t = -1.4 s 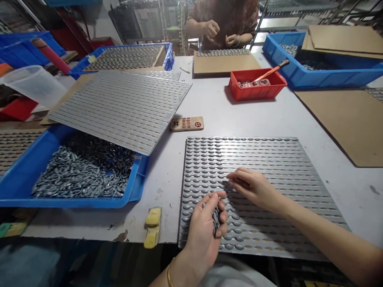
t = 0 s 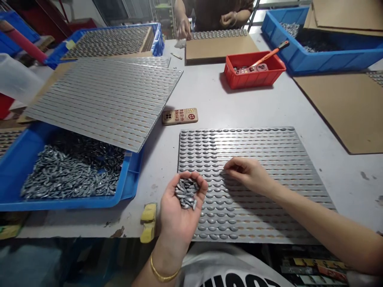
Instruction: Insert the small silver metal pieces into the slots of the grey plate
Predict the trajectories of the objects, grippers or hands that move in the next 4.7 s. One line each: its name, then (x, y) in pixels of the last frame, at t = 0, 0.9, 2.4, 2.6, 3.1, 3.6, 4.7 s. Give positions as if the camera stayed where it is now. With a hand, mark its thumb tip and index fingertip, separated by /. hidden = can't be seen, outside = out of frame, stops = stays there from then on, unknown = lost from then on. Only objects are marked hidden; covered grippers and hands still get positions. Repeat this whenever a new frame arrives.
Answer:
handful of small silver metal pieces: (187, 193) (197, 199) (201, 195) (200, 180) hidden hidden (194, 179)
left hand: (183, 177)/(186, 178) (192, 182)/(200, 176) (199, 179)/(206, 173) (202, 172)/(210, 168) unknown
right hand: (227, 171)/(225, 171) (225, 170)/(226, 172) (218, 199)/(213, 198) (215, 200)/(217, 194) unknown

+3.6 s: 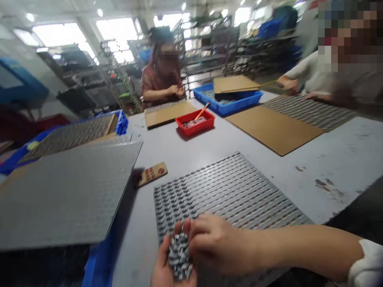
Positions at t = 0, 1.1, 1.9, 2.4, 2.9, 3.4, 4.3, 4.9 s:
right hand: (195, 254)/(196, 254) (207, 209)/(203, 214) (189, 223)/(183, 227) (196, 212)/(194, 215) (205, 205)/(201, 210) (194, 215)/(185, 214) (201, 200)/(197, 204) (202, 199)/(198, 202)

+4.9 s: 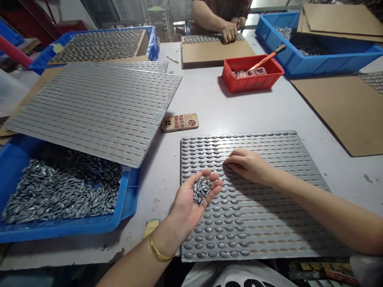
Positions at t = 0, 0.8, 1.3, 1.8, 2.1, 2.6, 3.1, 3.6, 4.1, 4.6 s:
right hand: (230, 164)/(224, 165) (222, 173)/(211, 169) (215, 178)/(213, 183) (228, 160)/(226, 161) (228, 160)/(227, 162) (225, 162)/(224, 162) (220, 181)/(216, 184) (223, 179)/(215, 180) (230, 158)/(223, 159) (228, 157)/(224, 159)

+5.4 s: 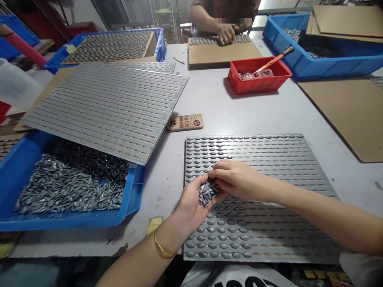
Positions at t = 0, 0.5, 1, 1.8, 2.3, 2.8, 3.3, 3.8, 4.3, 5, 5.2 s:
handful of small silver metal pieces: (208, 193) (207, 192) (207, 192) (208, 196) (208, 194) (209, 194) (207, 191) (206, 193) (194, 186) (198, 186) (201, 188)
left hand: (210, 177)/(215, 174) (210, 177)/(217, 172) (210, 176)/(217, 171) (198, 169)/(218, 171) (210, 176)/(215, 176) (212, 181)/(217, 176) (209, 175)/(216, 172) (205, 173)/(211, 172) (194, 170)/(200, 168) (198, 171)/(207, 168) (200, 170)/(211, 168)
right hand: (217, 180)/(208, 180) (234, 158)/(232, 159) (232, 153)/(225, 155) (214, 182)/(202, 184) (217, 183)/(213, 187) (232, 147)/(226, 150) (230, 153)/(223, 152) (213, 192)/(203, 180) (233, 147)/(229, 146) (231, 145)/(224, 148) (226, 151)/(218, 149)

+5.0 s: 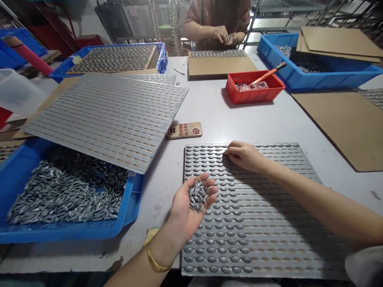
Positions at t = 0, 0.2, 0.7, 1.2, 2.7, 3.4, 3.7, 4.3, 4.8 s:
handful of small silver metal pieces: (198, 195) (201, 197) (202, 200) (187, 191) (206, 193) (219, 191) (197, 179) (216, 197) (216, 196)
left hand: (197, 179)/(206, 176) (200, 179)/(211, 177) (199, 178)/(206, 180) (192, 176)/(198, 176) (205, 173)/(218, 172) (221, 173)/(227, 171) (199, 166)/(205, 163) (224, 179)/(226, 177) (224, 184)/(226, 177)
right hand: (231, 154)/(224, 156) (225, 160)/(218, 157) (210, 187)/(205, 189) (234, 157)/(231, 158) (231, 154)/(222, 150) (239, 178)/(227, 177) (247, 159)/(242, 160) (237, 149)/(230, 151) (237, 152)/(230, 151)

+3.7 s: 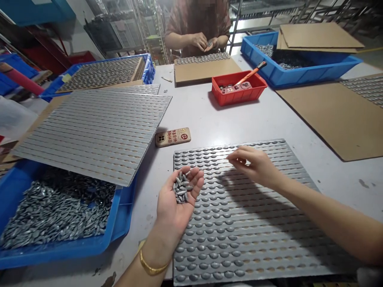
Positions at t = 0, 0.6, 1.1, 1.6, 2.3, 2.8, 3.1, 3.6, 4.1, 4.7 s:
handful of small silver metal pieces: (182, 188) (203, 204) (204, 202) stops
left hand: (184, 174)/(190, 171) (209, 185)/(212, 183) (210, 190)/(212, 182) (209, 185)/(209, 187) (211, 188)/(211, 185) (214, 189)/(212, 185) (215, 190)/(212, 187) (211, 189)/(212, 185) (212, 188)/(214, 185) (213, 187)/(211, 189)
right hand: (231, 162)/(227, 164) (224, 152)/(218, 155) (224, 155)/(217, 155) (216, 188)/(207, 187) (225, 157)/(221, 158) (224, 156)/(222, 159) (219, 183)/(215, 183) (228, 161)/(223, 163) (227, 163)/(221, 164) (221, 192)/(216, 195)

